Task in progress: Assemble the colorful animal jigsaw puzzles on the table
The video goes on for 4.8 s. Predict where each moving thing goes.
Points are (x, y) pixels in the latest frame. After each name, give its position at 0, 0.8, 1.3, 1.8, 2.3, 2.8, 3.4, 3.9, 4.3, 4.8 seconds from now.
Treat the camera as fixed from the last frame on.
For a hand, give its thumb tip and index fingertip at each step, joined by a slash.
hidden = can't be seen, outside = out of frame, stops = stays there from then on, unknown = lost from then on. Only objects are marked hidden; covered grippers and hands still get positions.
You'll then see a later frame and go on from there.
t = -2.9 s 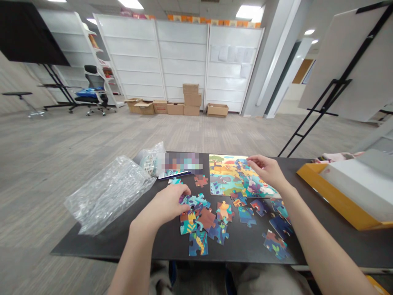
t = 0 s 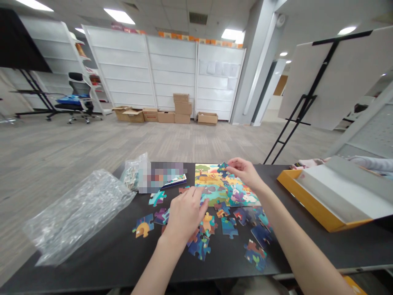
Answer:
dark blue patterned puzzle piece: (223, 170) (232, 168) stops
left hand: (205, 199)/(204, 190) (207, 203)/(208, 191) (208, 205)/(209, 194) (208, 206)/(209, 196) (208, 205)/(208, 199) (185, 192)/(187, 190) (198, 209)/(199, 207) (228, 226)/(227, 225) (229, 230)/(227, 218) (232, 243)/(225, 228)
right hand: (225, 169)/(227, 166) (231, 163)/(231, 164) (231, 167)/(229, 166) (233, 169)/(230, 167) (233, 169)/(231, 166) (232, 154)/(232, 152) (231, 174)/(229, 176) (236, 173)/(235, 176) (240, 169)/(239, 171) (243, 167)/(242, 169)

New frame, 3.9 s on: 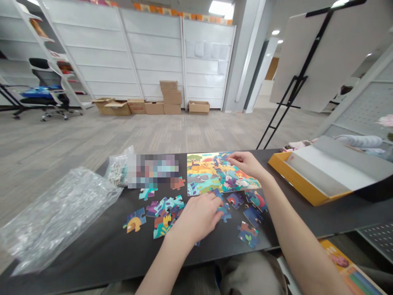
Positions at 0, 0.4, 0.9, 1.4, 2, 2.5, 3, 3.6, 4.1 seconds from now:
left hand: (221, 212)/(221, 211) (222, 215)/(220, 204) (225, 228)/(218, 214) (221, 226)/(220, 208) (224, 232)/(221, 211) (224, 229)/(220, 210) (168, 189)/(170, 186) (170, 209)/(169, 196) (152, 209)/(153, 196)
right hand: (227, 160)/(227, 163) (232, 156)/(231, 158) (235, 153)/(234, 156) (233, 154)/(233, 157) (231, 156)/(231, 159) (229, 157)/(231, 160) (230, 157)/(230, 160) (224, 168)/(224, 169) (223, 171)/(223, 171)

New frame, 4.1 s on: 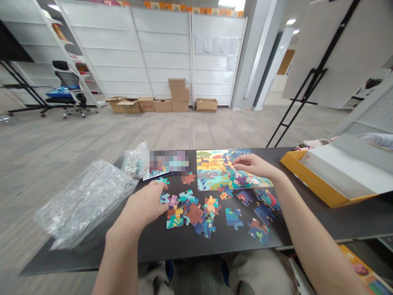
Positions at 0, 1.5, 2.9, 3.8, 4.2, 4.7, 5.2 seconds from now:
purple and turquoise puzzle piece: hidden (180, 201) (151, 209) stops
orange animal puzzle piece: (212, 206) (212, 206) (212, 206) (212, 206) (212, 203) (216, 192) (214, 180)
left hand: (164, 202)/(165, 190) (184, 204)/(187, 192) (205, 232)/(204, 214) (192, 209)/(192, 190) (193, 207)/(194, 189) (192, 208)/(195, 193) (191, 209)/(196, 196)
right hand: (233, 167)/(233, 168) (232, 169)/(232, 170) (231, 169)/(231, 170) (216, 195)/(214, 187) (218, 216)/(207, 198) (222, 204)/(213, 190) (215, 188)/(210, 177)

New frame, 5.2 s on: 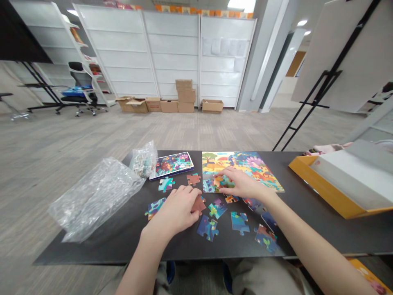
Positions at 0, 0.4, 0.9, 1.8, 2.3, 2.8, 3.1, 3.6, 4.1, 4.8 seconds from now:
orange animal puzzle piece: (220, 182) (219, 183) (218, 183) (214, 181) (216, 182) (215, 183) (216, 183) (212, 187) stops
teal and purple puzzle piece: (217, 209) (217, 208) (218, 206) (213, 186) (249, 159) (272, 174) stops
left hand: (197, 210)/(202, 197) (225, 214)/(221, 203) (221, 213)/(223, 202) (210, 188)/(215, 178) (215, 186)/(219, 182) (216, 185)/(217, 183) (214, 187)/(216, 186) (209, 190)/(211, 188) stops
right hand: (221, 190)/(216, 179) (219, 189)/(215, 181) (220, 185)/(218, 180) (220, 186)/(217, 188) (255, 160)/(253, 160) (275, 168)/(274, 168) (274, 167)/(272, 168) (273, 168)/(271, 169) (272, 176)/(270, 171) (270, 179)/(268, 172)

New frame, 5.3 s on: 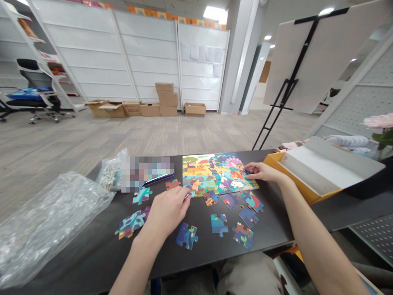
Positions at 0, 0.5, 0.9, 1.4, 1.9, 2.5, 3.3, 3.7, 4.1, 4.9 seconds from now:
orange animal puzzle piece: (190, 193) (191, 192) (191, 192) (191, 192) (191, 193) (191, 193) (195, 189) (194, 190) (191, 193) (196, 184)
left hand: (187, 196)/(188, 195) (188, 196)/(189, 196) (188, 196)/(189, 196) (188, 197)/(189, 197) (189, 197)/(189, 198) (189, 198)/(189, 198) (193, 197)/(193, 196) (192, 198)/(192, 198) (187, 199)/(187, 198) (179, 189)/(183, 188)
right hand: (246, 177)/(243, 171) (237, 172)/(237, 171) (237, 170)/(236, 171) (241, 170)/(241, 170) (241, 174)/(240, 172) (241, 174)/(241, 172) (246, 167)/(247, 167) (250, 199)/(254, 197) (249, 191)/(252, 191) (231, 183)/(229, 185)

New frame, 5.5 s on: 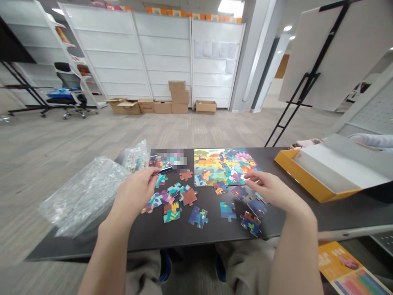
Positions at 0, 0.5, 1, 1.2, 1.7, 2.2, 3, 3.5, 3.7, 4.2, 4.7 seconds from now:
turquoise and white puzzle piece: (161, 180) (161, 180) (161, 180) (161, 180) (162, 180) (161, 182) (171, 176) (207, 173) (212, 172) (217, 174) (251, 156)
left hand: (156, 176)/(159, 173) (161, 198)/(162, 190) (152, 200)/(152, 190) (148, 187)/(154, 184) (163, 183)/(159, 181) (165, 184)/(159, 181) (171, 173)/(166, 173) (203, 175)/(198, 175) (208, 175)/(204, 175) (212, 177)/(209, 177) (209, 174)/(207, 173)
right hand: (247, 181)/(244, 182) (225, 177)/(224, 178) (225, 175)/(225, 178) (226, 175)/(225, 177) (228, 175)/(227, 177) (228, 175)/(227, 177) (197, 186)/(196, 189) (215, 177)/(215, 178) (220, 175)/(221, 176) (221, 174)/(219, 173) (247, 157)/(247, 157)

